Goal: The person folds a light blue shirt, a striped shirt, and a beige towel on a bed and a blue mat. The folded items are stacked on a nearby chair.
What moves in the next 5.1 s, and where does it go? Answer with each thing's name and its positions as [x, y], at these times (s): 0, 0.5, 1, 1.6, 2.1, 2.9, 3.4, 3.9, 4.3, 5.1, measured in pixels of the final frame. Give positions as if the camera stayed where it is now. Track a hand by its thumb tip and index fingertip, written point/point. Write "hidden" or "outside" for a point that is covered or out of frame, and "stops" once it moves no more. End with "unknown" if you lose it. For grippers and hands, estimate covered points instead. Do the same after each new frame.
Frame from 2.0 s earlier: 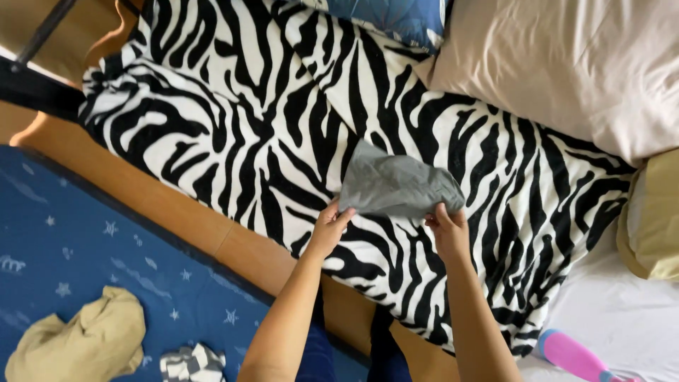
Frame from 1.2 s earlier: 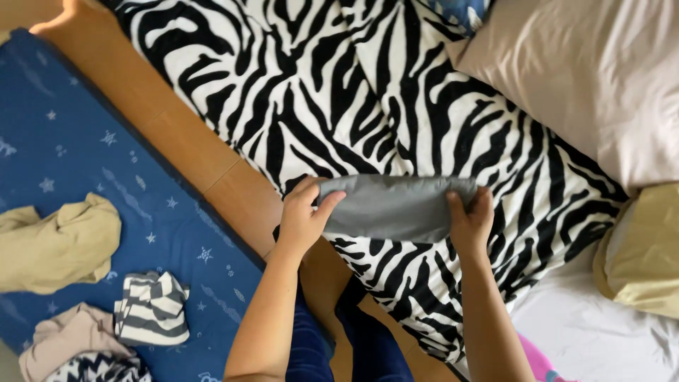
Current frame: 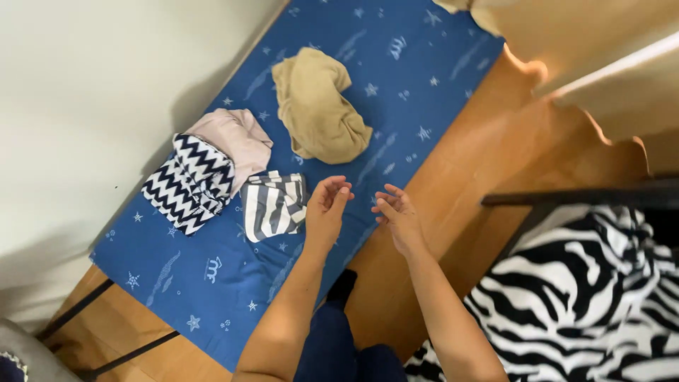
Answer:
beige towel: [318, 108] [318, 108] [318, 108] [280, 92] [274, 65] outside outside outside outside [324, 30]
left hand: [345, 189]/[344, 179] [291, 113]/[293, 113] [285, 66]/[286, 67] [285, 79]/[284, 78] [285, 64]/[276, 67] outside outside outside outside outside
right hand: [381, 200]/[386, 186] [343, 131]/[342, 127] [330, 85]/[330, 84] [322, 98]/[325, 97] [285, 58]/[287, 63] outside outside outside outside [327, 12]/[320, 10]

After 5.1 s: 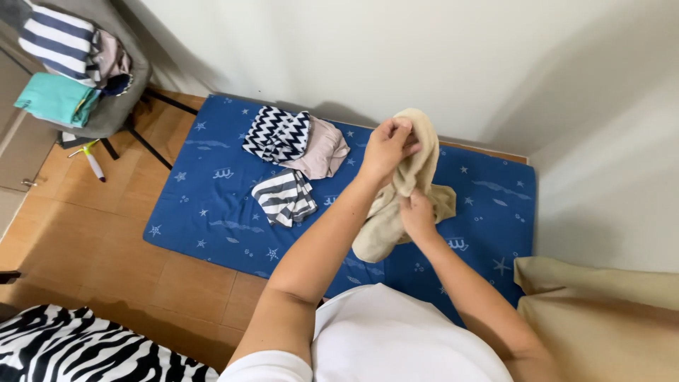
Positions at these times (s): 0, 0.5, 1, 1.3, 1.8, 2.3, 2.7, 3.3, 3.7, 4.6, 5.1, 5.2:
beige towel: [405, 189] [402, 215] [395, 186] [389, 197] [433, 169] [407, 205] [450, 187] [478, 196] [420, 213] [397, 215] [383, 202] [381, 199]
left hand: [403, 121]/[409, 128] [398, 169]/[402, 164] [378, 121]/[379, 119] [392, 140]/[396, 131] [372, 154]/[370, 157] [424, 149]/[423, 143] [412, 180]/[416, 164] [422, 175]/[426, 167] [447, 142]/[450, 132] [387, 147]/[394, 145] [375, 150]/[384, 144] [356, 136]/[361, 130]
right hand: [399, 191]/[401, 183] [421, 154]/[415, 158] [430, 166]/[437, 158] [394, 160]/[397, 151] [511, 104]/[509, 96] [419, 164]/[418, 152] [488, 152]/[489, 140] [556, 162]/[560, 146] [438, 176]/[453, 139] [416, 176]/[409, 171] [402, 185]/[407, 176] [415, 181]/[419, 174]

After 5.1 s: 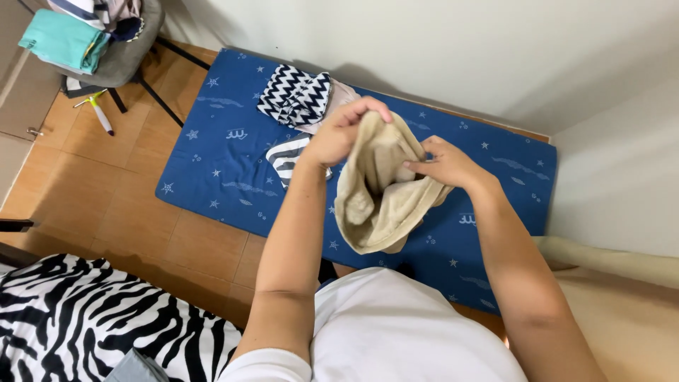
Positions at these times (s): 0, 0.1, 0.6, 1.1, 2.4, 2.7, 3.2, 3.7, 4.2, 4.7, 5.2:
beige towel: [384, 186] [381, 182] [389, 199] [387, 182] [388, 197] [377, 206] [377, 190] [381, 188] [374, 202] [376, 198] [381, 196]
left hand: [378, 131]/[389, 126] [358, 116]/[364, 110] [424, 180]/[413, 141] [392, 130]/[389, 126] [394, 166]/[407, 138] [401, 181]/[401, 172] [376, 142]/[384, 139] [365, 151]/[371, 135] [400, 160]/[405, 154] [387, 146]/[393, 144] [385, 150]/[392, 146]
right hand: [404, 167]/[409, 157] [417, 163]/[421, 155] [414, 138]/[416, 139] [415, 151]/[416, 147] [414, 160]/[423, 161] [408, 173]/[416, 173] [410, 186]/[414, 180] [435, 156]/[435, 146] [407, 163]/[400, 155] [412, 151]/[410, 144] [410, 137]/[417, 122]

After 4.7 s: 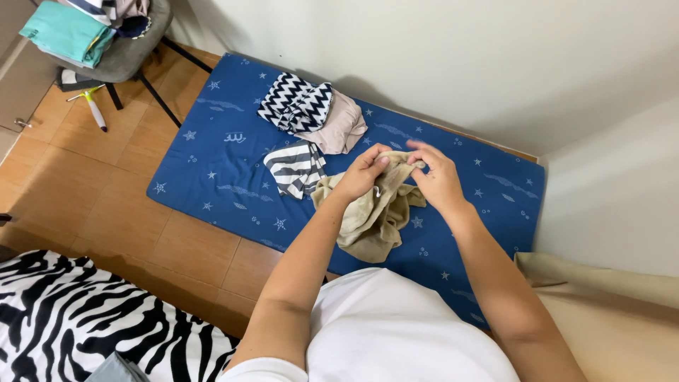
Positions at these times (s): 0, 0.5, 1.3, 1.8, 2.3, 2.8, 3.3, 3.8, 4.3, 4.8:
beige towel: [375, 209] [380, 208] [396, 188] [379, 206] [383, 207] [400, 194] [404, 183] [384, 204] [406, 188] [418, 189]
left hand: [388, 158]/[393, 157] [386, 163]/[394, 159] [396, 143]/[396, 137] [408, 156]/[409, 151] [401, 163]/[405, 159] [401, 176]/[400, 168] [395, 138]/[398, 132] [404, 159]/[399, 155] [399, 175]/[396, 169] [414, 147]/[416, 141]
right hand: [413, 165]/[412, 158] [412, 151]/[419, 137] [487, 141]/[479, 129] [407, 166]/[409, 143] [405, 165]/[408, 169] [438, 136]/[444, 144] [463, 141]/[471, 126] [402, 161]/[411, 154] [448, 141]/[455, 133] [491, 150]/[489, 127]

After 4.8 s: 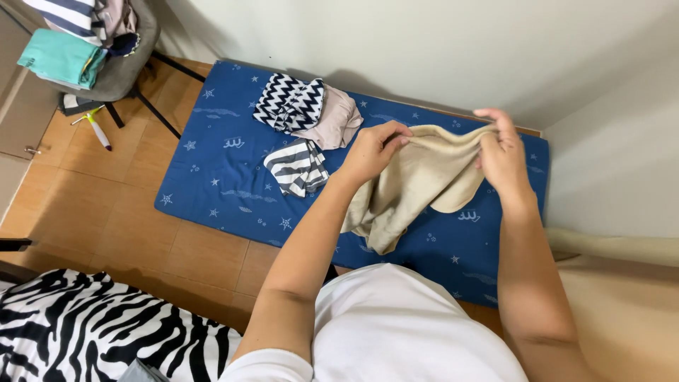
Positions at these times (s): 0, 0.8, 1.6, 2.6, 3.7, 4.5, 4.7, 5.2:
beige towel: [414, 180] [408, 184] [403, 192] [424, 177] [395, 193] [424, 180] [423, 180] [393, 190]
left hand: [406, 139]/[408, 132] [411, 157]/[406, 147] [408, 146]/[408, 138] [416, 160]/[413, 154] [398, 151]/[398, 145] [404, 149]/[390, 132] [400, 149]/[378, 148] [417, 145]/[415, 125]
right hand: [485, 136]/[482, 114] [444, 129]/[448, 125] [437, 157]/[450, 128] [473, 122]/[479, 123] [418, 151]/[428, 141] [491, 128]/[500, 129] [494, 129]/[503, 131] [416, 143]/[422, 135]

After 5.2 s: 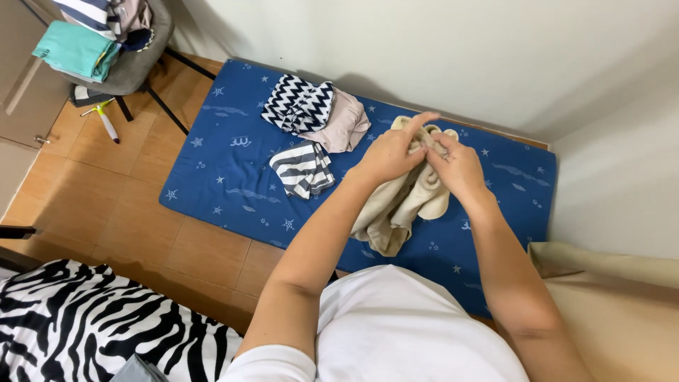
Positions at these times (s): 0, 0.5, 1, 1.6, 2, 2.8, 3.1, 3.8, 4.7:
beige towel: [401, 193] [399, 179] [397, 177] [396, 172] [401, 181] [370, 166] [380, 186] [376, 200] [368, 191]
left hand: [427, 149]/[425, 129] [378, 126]/[375, 121] [381, 133]/[380, 130] [348, 127]/[340, 127] [355, 143]/[364, 128] [297, 102]/[304, 87] [388, 149]/[374, 124] [388, 157]/[393, 151] [346, 142]/[354, 140]
right hand: [425, 147]/[431, 139] [435, 149]/[441, 132] [394, 173]/[404, 158] [447, 165]/[445, 158] [451, 158]/[452, 154] [431, 172]/[428, 161] [413, 164]/[408, 151] [401, 182]/[392, 174] [402, 195]/[394, 185]

